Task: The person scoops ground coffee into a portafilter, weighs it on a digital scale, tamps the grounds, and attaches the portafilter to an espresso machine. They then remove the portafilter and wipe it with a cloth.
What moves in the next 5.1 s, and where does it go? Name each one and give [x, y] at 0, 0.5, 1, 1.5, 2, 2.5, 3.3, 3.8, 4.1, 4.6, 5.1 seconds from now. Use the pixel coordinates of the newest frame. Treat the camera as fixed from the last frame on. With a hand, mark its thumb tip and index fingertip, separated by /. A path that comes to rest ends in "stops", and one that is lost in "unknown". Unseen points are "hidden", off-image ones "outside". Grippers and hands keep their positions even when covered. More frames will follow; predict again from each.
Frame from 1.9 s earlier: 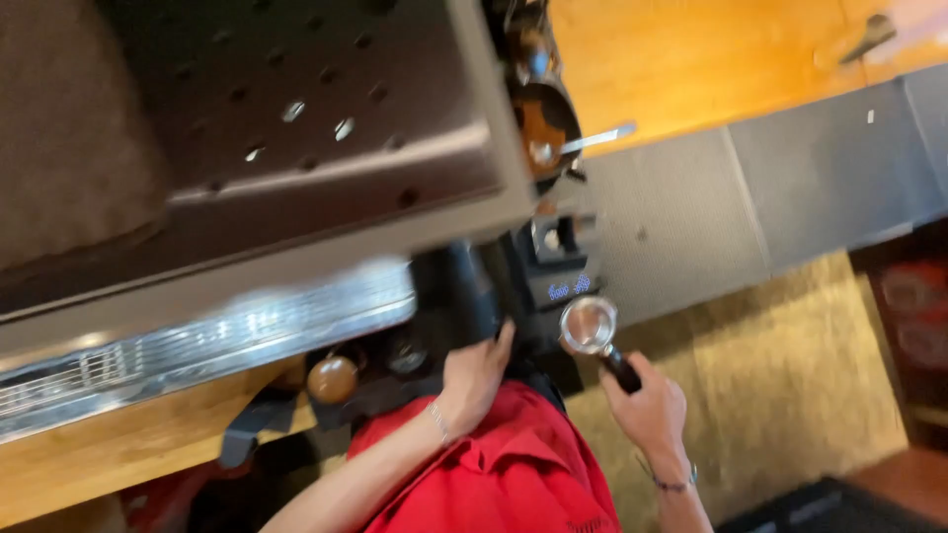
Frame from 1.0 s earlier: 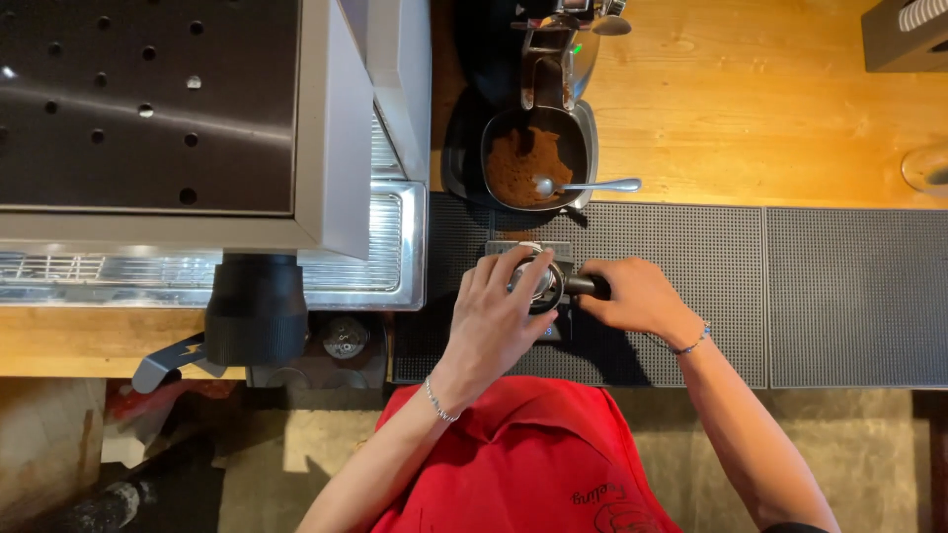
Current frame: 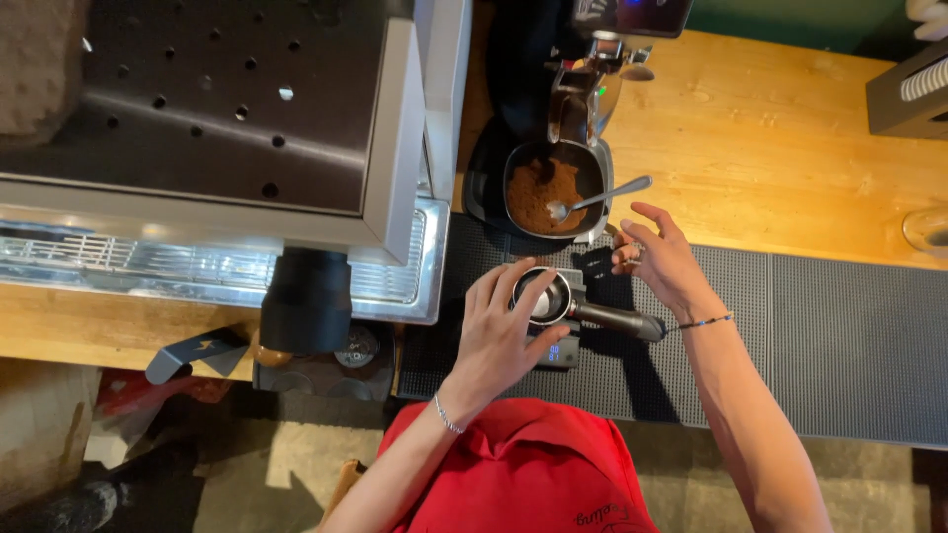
metal spoon: [597, 198] [596, 197] [618, 191] [602, 207] [595, 203] [608, 242] [611, 253] [631, 199] [596, 185] [628, 208] [607, 273]
left hand: [566, 330]/[552, 272] [502, 364]/[495, 372] [489, 349]/[484, 367] [490, 345]/[486, 365] [490, 343]/[485, 363] [493, 342]/[487, 361] [491, 341]/[486, 359] [489, 343]/[487, 361] [488, 340]/[485, 361] [486, 341]/[484, 351] [482, 342]/[476, 359]
right hand: [625, 223]/[635, 207] [613, 188]/[616, 190] [644, 196]/[637, 186] [617, 202]/[610, 199] [624, 196]/[616, 193] [644, 229]/[636, 224] [653, 242]/[642, 237] [675, 205]/[665, 196] [613, 181]/[605, 179] [660, 197]/[649, 198] [642, 272]/[630, 270]

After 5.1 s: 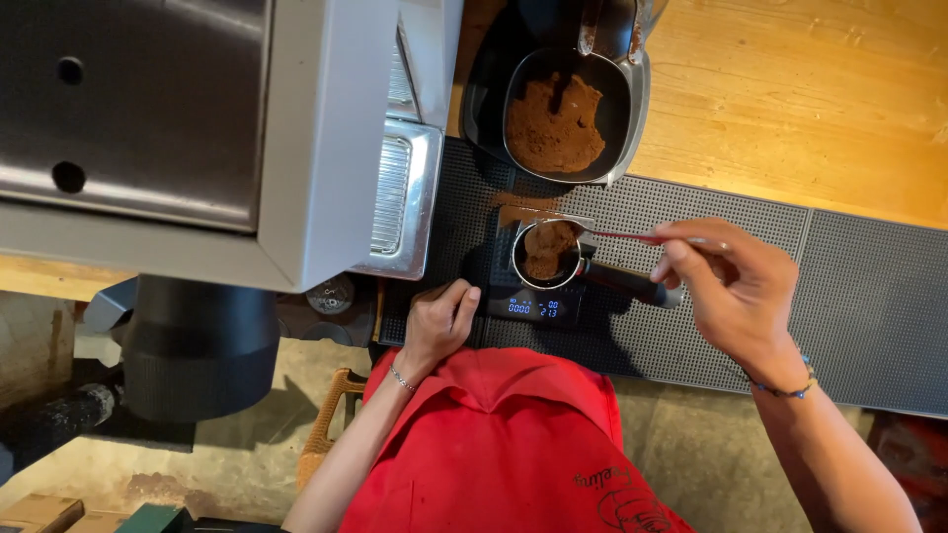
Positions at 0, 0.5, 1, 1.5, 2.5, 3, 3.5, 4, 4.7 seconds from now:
steel portafilter with black handle: [587, 268] [587, 268] [587, 268] [587, 268] [572, 270] [597, 233] [590, 184] [629, 128] [585, 195]
metal dosing ring: [547, 253] [547, 253] [547, 253] [547, 253] [542, 256] [591, 180] [548, 109] [544, 151] [591, 143]
metal spoon: [630, 235] [639, 240] [629, 251] [663, 148] [637, 108] stops
left hand: [472, 291]/[464, 307] [472, 292]/[463, 309] [472, 292]/[462, 309] [471, 292]/[463, 309] [559, 282]/[511, 214] [609, 217]/[565, 140] [579, 146]/[522, 79] [590, 198]/[513, 103] [609, 186]/[566, 102]
right hand: [673, 240]/[658, 236] [695, 241]/[681, 237] [686, 271]/[675, 272] [712, 147]/[703, 149] [596, 293]/[612, 290] [602, 264]/[615, 271] [603, 219]/[614, 223] [661, 190]/[655, 197] [590, 234]/[610, 246]

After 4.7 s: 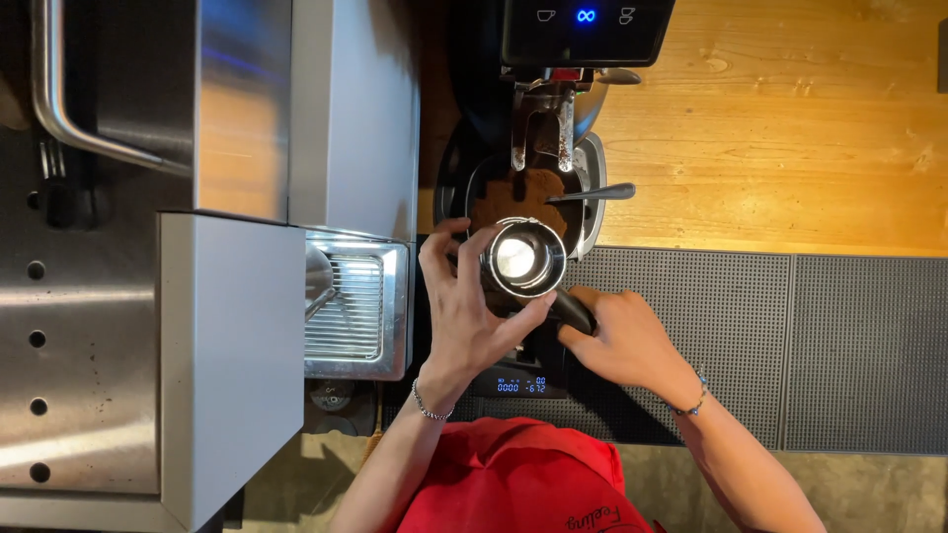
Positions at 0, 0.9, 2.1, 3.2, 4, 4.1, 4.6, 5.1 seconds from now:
steel portafilter with black handle: [547, 286] [660, 306] [708, 334] stops
metal dosing ring: [526, 259] [655, 271] [717, 297] stops
dark grey portafilter stand: [521, 354] [521, 354] [532, 255] [653, 403] stops
square black rubber scale pad: [522, 335] [522, 335] [522, 335] [522, 335] [546, 305] [535, 275] [535, 288] [529, 330]
left hand: [551, 293]/[495, 231] [474, 359]/[476, 357] [534, 257]/[514, 250] [497, 358]/[464, 316] [488, 287]/[494, 281] [481, 265]/[474, 243] [488, 286]/[479, 254] [492, 330]/[473, 312]
right hand: [554, 324]/[576, 333] [654, 354]/[666, 352] [745, 298]/[796, 240] [590, 394]/[607, 365] [603, 292]/[602, 288] [589, 262]/[601, 237] [588, 277]/[593, 250] [561, 335]/[583, 311]

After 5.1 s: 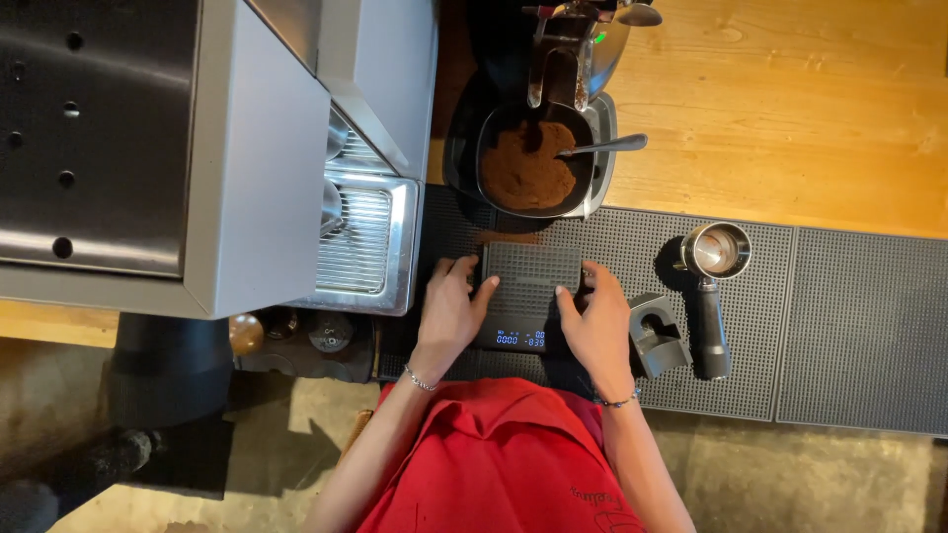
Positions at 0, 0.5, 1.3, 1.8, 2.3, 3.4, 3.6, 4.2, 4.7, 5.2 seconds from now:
steel portafilter with black handle: [709, 289] [709, 289] [709, 289] [709, 289] [709, 289] [709, 289] [709, 289] [711, 282] [671, 270] [563, 274]
metal dosing ring: [720, 249] [720, 249] [720, 249] [720, 249] [720, 249] [720, 249] [720, 249] [719, 250] [680, 241] [535, 259]
dark grey portafilter stand: [656, 335] [656, 335] [656, 335] [656, 335] [656, 335] [560, 287] [505, 271] [509, 292] stops
square black rubber scale pad: [532, 280] [525, 286] [537, 259] [534, 266] [526, 277] stops
left hand: [495, 280]/[476, 263] [488, 295]/[480, 297] [497, 255]/[491, 252] [491, 243]/[482, 226] [484, 271]/[480, 258] [466, 273]/[470, 260] [461, 285]/[453, 259] [472, 286]/[466, 262] [456, 282]/[461, 270] [462, 282]/[462, 273]
right hand: [564, 284]/[587, 264] [557, 301]/[575, 286] [577, 257]/[588, 247] [573, 261]/[587, 243] [574, 273]/[581, 258] [550, 313]/[577, 250] [522, 296]/[517, 234] [668, 311]/[706, 307] [687, 283]/[664, 313] [570, 282]/[597, 269]

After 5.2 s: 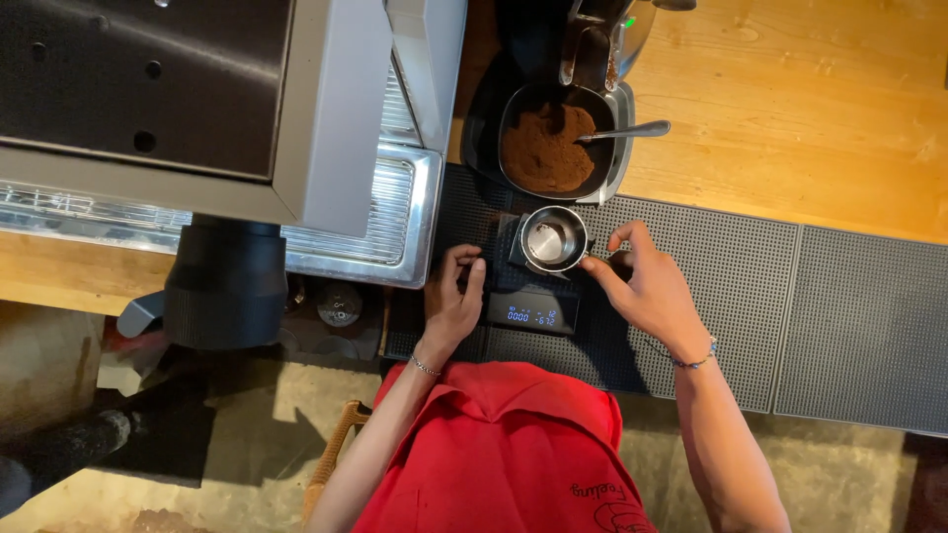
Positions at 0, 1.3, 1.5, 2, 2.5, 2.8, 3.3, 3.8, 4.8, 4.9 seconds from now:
metal spoon: [622, 133] [622, 133] [622, 133] [622, 133] [622, 133] [617, 130] [607, 118] [618, 114] [615, 133] [617, 133]
right hand: [588, 262]/[615, 250] [568, 346]/[592, 313] [566, 343]/[587, 309] [578, 351]/[615, 328] [660, 172]/[679, 154] [636, 130]/[631, 118] [622, 118]/[616, 110] [643, 116]/[636, 108] [645, 123]/[635, 124] [647, 126]/[637, 125]

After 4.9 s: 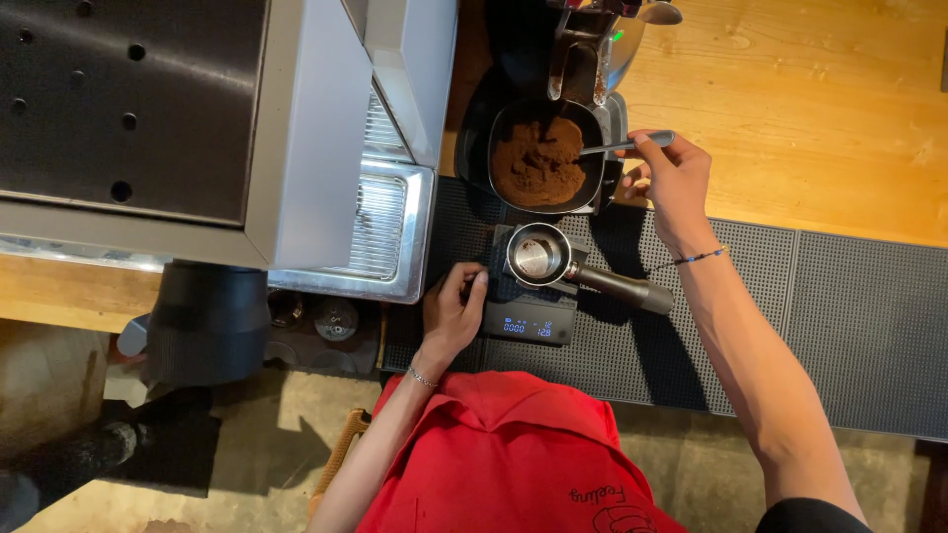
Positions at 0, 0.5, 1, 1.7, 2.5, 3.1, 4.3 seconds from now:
metal spoon: [607, 147] [611, 149] [627, 187] [628, 215] [630, 223] [629, 223] [633, 233]
left hand: [480, 275]/[484, 272] [476, 273]/[477, 273] [477, 277]/[476, 277] [540, 368]/[571, 334] [482, 312]/[478, 328] [472, 310]/[464, 331] [470, 312]/[465, 328]
right hand: [638, 139]/[628, 138] [644, 137]/[633, 138] [675, 157]/[660, 165] [675, 186]/[658, 192] [677, 199]/[665, 196] [677, 199]/[665, 202] [677, 233]/[668, 229]

